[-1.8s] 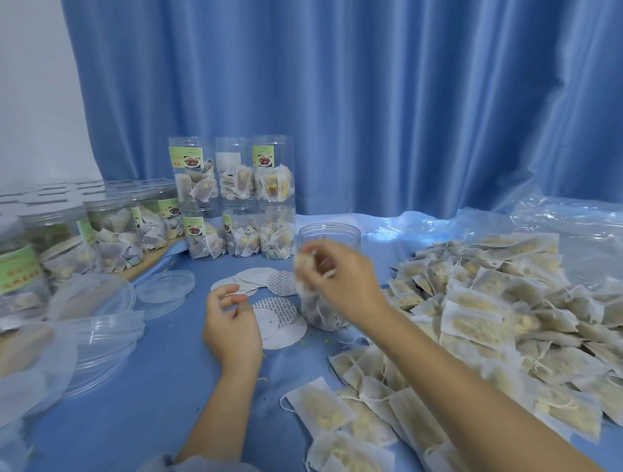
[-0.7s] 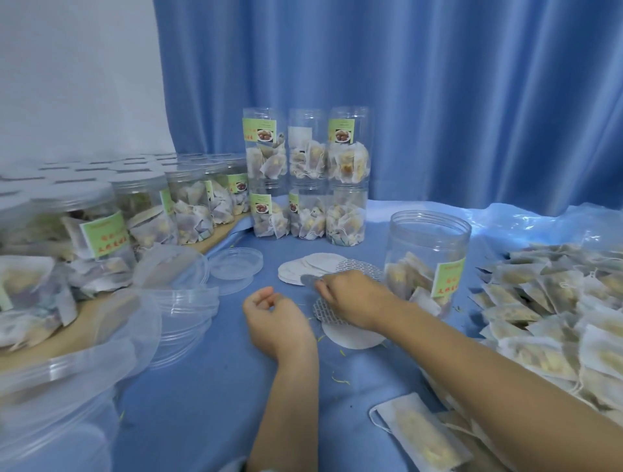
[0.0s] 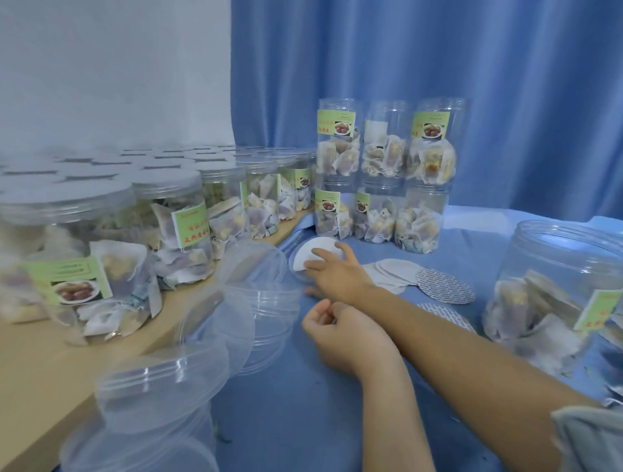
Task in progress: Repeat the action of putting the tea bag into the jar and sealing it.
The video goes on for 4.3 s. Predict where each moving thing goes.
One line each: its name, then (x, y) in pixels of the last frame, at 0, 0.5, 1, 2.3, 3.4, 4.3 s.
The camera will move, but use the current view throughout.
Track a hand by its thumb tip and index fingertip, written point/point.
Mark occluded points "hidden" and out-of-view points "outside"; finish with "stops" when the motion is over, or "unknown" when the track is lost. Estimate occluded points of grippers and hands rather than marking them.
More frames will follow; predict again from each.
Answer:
clear plastic jar with green label: (555, 297) (555, 297) (555, 297) (562, 239) (572, 236) (582, 211)
clear plastic screw lid: (313, 259) (396, 235) (557, 208) outside outside outside
round seal liner with printed side: (315, 253) (399, 235) (561, 207) outside outside outside
right hand: (306, 281)/(306, 268) (380, 242)/(378, 232) (595, 175)/(571, 175) outside outside (589, 196)/(575, 90)

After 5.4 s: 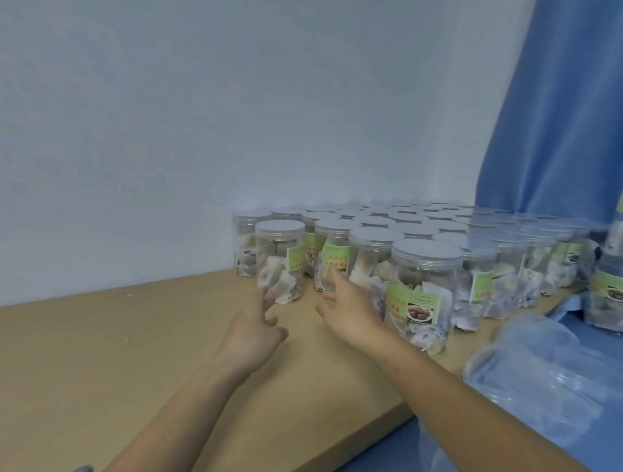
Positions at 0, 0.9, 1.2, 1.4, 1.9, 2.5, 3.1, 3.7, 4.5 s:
left hand: (285, 329)/(272, 280) outside outside outside outside outside outside outside outside
right hand: (315, 303)/(325, 262) outside outside outside outside outside unknown

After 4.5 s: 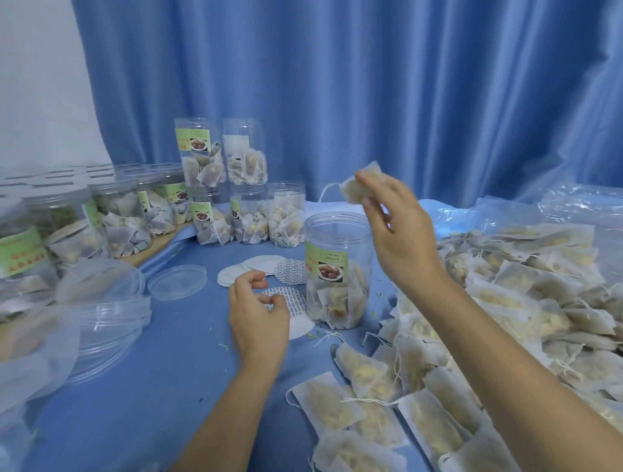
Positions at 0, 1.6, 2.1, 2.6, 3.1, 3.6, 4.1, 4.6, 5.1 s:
clear plastic jar with green picture label: (338, 271) (338, 271) (338, 271) (338, 271) (338, 271) (339, 272) (300, 221) (279, 238) (284, 239)
clear plastic screw lid: (177, 282) (173, 284) (213, 255) (253, 257) (281, 210) (344, 200) (330, 199) (317, 228) (326, 231)
round seal liner with printed side: (285, 301) (169, 285) (211, 255) (252, 257) (281, 213) (305, 206) (333, 198) (321, 227) (329, 231)
right hand: (365, 194)/(351, 179) (181, 288)/(185, 296) (220, 285)/(223, 284) (274, 249)/(265, 213) (284, 211)/(289, 179) (359, 209)/(329, 185) (319, 213)/(325, 165) (331, 271)/(309, 193) (315, 223)/(326, 206)

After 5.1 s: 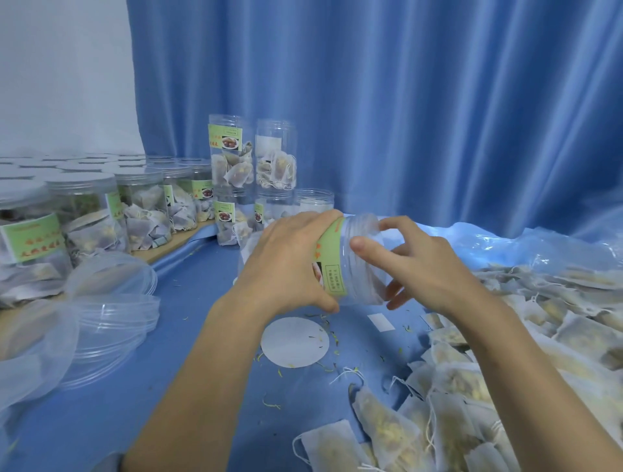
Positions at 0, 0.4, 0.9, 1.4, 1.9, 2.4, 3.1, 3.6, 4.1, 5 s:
clear plastic jar with green picture label: (311, 258) (311, 264) (331, 260) (181, 235) hidden outside outside hidden hidden hidden
clear plastic jar of tea bags: (313, 202) (313, 202) (313, 202) (313, 202) (313, 202) (313, 202) (313, 202) (315, 216) (330, 215) (365, 295)
clear plastic screw lid: (365, 259) (362, 266) (383, 257) (163, 114) hidden outside hidden hidden hidden hidden
round seal liner with printed side: (369, 259) (367, 265) (387, 253) (162, 104) hidden outside hidden hidden hidden hidden
left hand: (341, 314)/(345, 215) (332, 320)/(339, 221) (355, 295)/(340, 222) (249, 241)/(199, 175) outside outside (110, 186)/(112, 157) (319, 206)/(319, 176) (327, 208)/(325, 200) (357, 283)/(321, 241)
right hand: (352, 246)/(362, 225) (346, 312)/(337, 224) (356, 229)/(380, 224) (218, 199)/(235, 161) unknown

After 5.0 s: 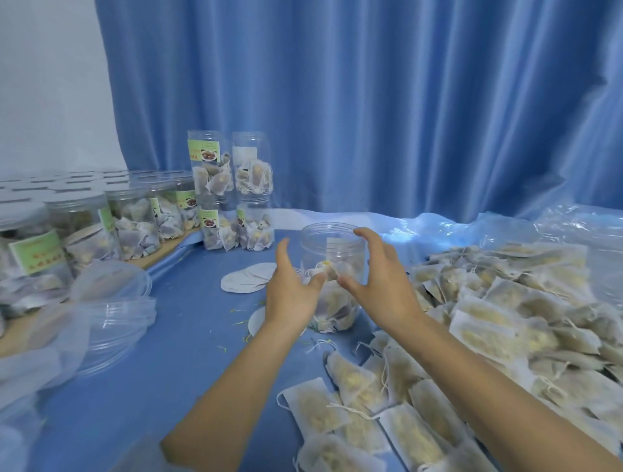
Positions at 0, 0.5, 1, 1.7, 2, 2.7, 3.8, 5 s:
clear plastic screw lid: (110, 284) (110, 284) (110, 284) (110, 284) (110, 284) (133, 265) (252, 244) (379, 200)
round seal liner with printed side: (261, 322) (261, 322) (261, 322) (223, 273) (207, 251) hidden (252, 244) hidden
white tea bag: (354, 381) (336, 342) hidden hidden hidden hidden hidden hidden
left hand: (324, 268)/(293, 236) (270, 298)/(265, 287) (240, 308)/(241, 295) (219, 307)/(218, 295) (196, 306)/(197, 302) (158, 296)/(165, 289) (238, 228)/(229, 228) (371, 280)/(301, 225)
right hand: (336, 273)/(350, 232) (321, 318)/(306, 299) (303, 237)/(303, 227) (269, 304)/(248, 274) (207, 264)/(195, 234) (159, 243)/(160, 238) (246, 250)/(237, 253) (371, 189)/(374, 177)

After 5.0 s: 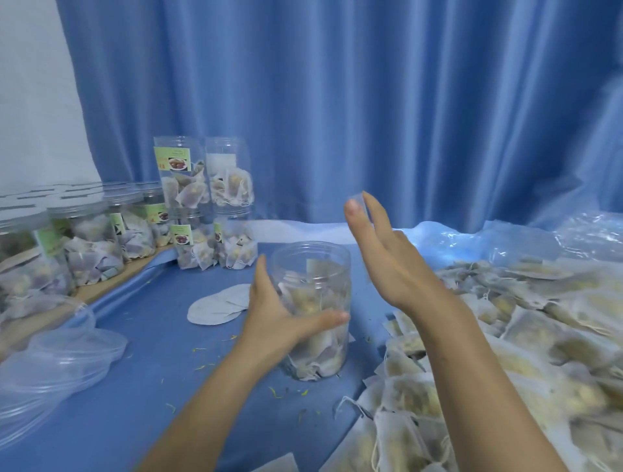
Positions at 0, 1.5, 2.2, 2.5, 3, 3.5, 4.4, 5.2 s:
clear plastic jar of tea bags: (312, 310) (263, 270) (266, 271) (187, 257) outside outside hidden hidden
clear plastic screw lid: (362, 216) (302, 269) (262, 211) (177, 178) hidden outside hidden hidden
round seal liner with printed side: hidden (312, 265) (264, 205) (188, 172) hidden outside hidden hidden
left hand: (357, 321)/(273, 245) (279, 322)/(282, 217) (297, 287)/(253, 223) (215, 287)/(186, 208) unknown
right hand: (351, 203)/(360, 185) (283, 299)/(301, 198) (240, 262)/(281, 220) (148, 243)/(218, 192) unknown

